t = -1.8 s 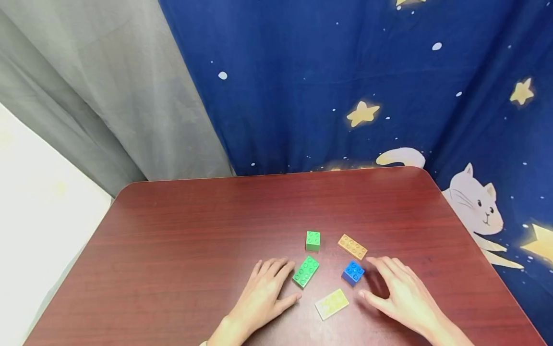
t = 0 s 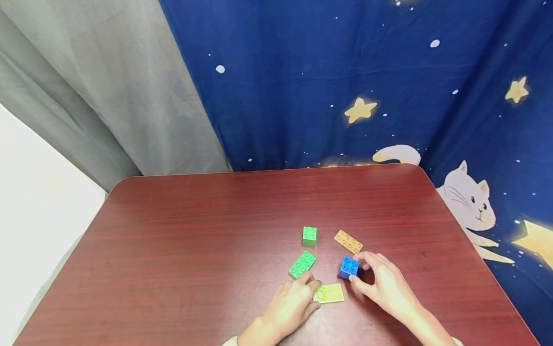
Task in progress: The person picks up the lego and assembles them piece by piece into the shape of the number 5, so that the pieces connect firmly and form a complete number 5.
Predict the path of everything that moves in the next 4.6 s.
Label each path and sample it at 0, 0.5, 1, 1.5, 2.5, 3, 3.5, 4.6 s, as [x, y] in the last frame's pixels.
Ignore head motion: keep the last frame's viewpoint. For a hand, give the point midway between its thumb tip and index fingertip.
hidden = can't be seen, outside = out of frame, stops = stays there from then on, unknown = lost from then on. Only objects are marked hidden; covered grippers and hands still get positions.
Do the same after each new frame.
blue square lego brick: [348, 268] [342, 280] [339, 288] stops
right hand: [348, 271] [340, 284] [336, 290] [334, 291] stops

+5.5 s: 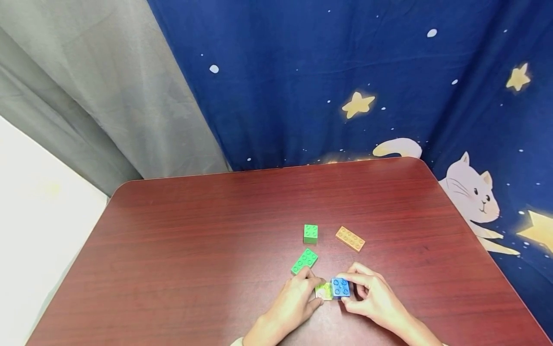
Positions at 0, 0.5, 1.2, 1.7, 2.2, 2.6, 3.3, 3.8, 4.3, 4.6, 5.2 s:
green rectangular lego plate: [304, 261] [304, 261] [304, 261] [304, 261] [304, 263] [305, 263] [304, 263] [309, 264] [313, 263] [318, 266] [322, 269]

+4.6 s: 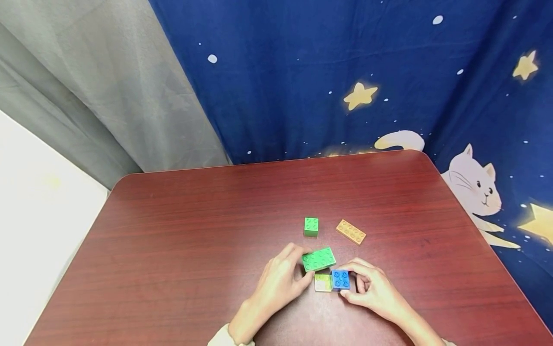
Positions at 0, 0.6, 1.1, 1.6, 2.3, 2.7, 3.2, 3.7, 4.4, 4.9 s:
green rectangular lego plate: [319, 259] [322, 262] [326, 267] [329, 270] [330, 275] stops
left hand: [308, 264] [311, 267] [315, 272] [318, 273] [321, 277] stops

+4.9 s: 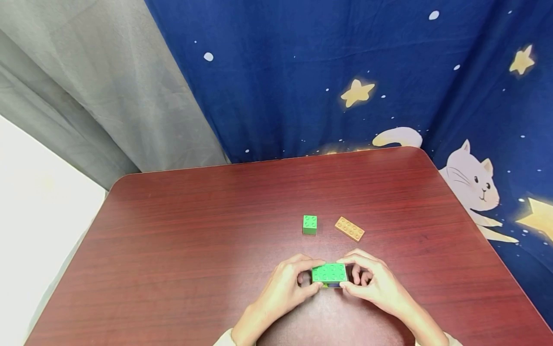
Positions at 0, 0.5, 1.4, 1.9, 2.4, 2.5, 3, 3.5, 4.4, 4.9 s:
left hand: [319, 276] [319, 276] [321, 277] [320, 277] [320, 276] [320, 277] [320, 276] [320, 276] [303, 274] [288, 247]

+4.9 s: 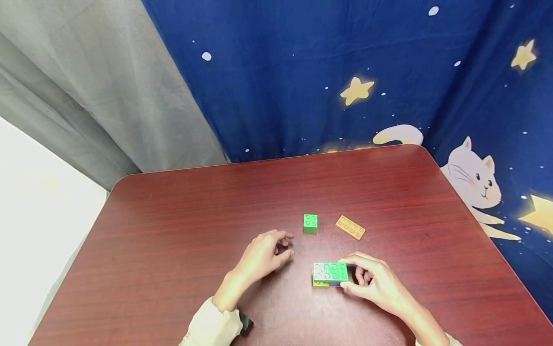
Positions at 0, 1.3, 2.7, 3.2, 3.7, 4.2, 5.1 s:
green square lego brick: [310, 224] [310, 223] [306, 241] [305, 243] [306, 246] [309, 251] [318, 262]
left hand: [288, 247] [303, 226] [299, 245] [298, 246] [299, 250] [302, 254] [310, 268]

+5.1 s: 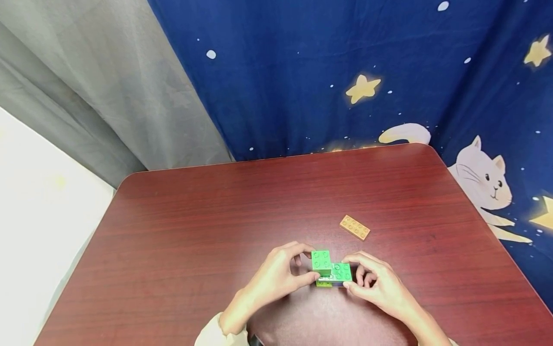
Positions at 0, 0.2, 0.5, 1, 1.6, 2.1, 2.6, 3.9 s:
left hand: [313, 268] [313, 269] [315, 271] [317, 273] [317, 267] [321, 262] [326, 268] [327, 269]

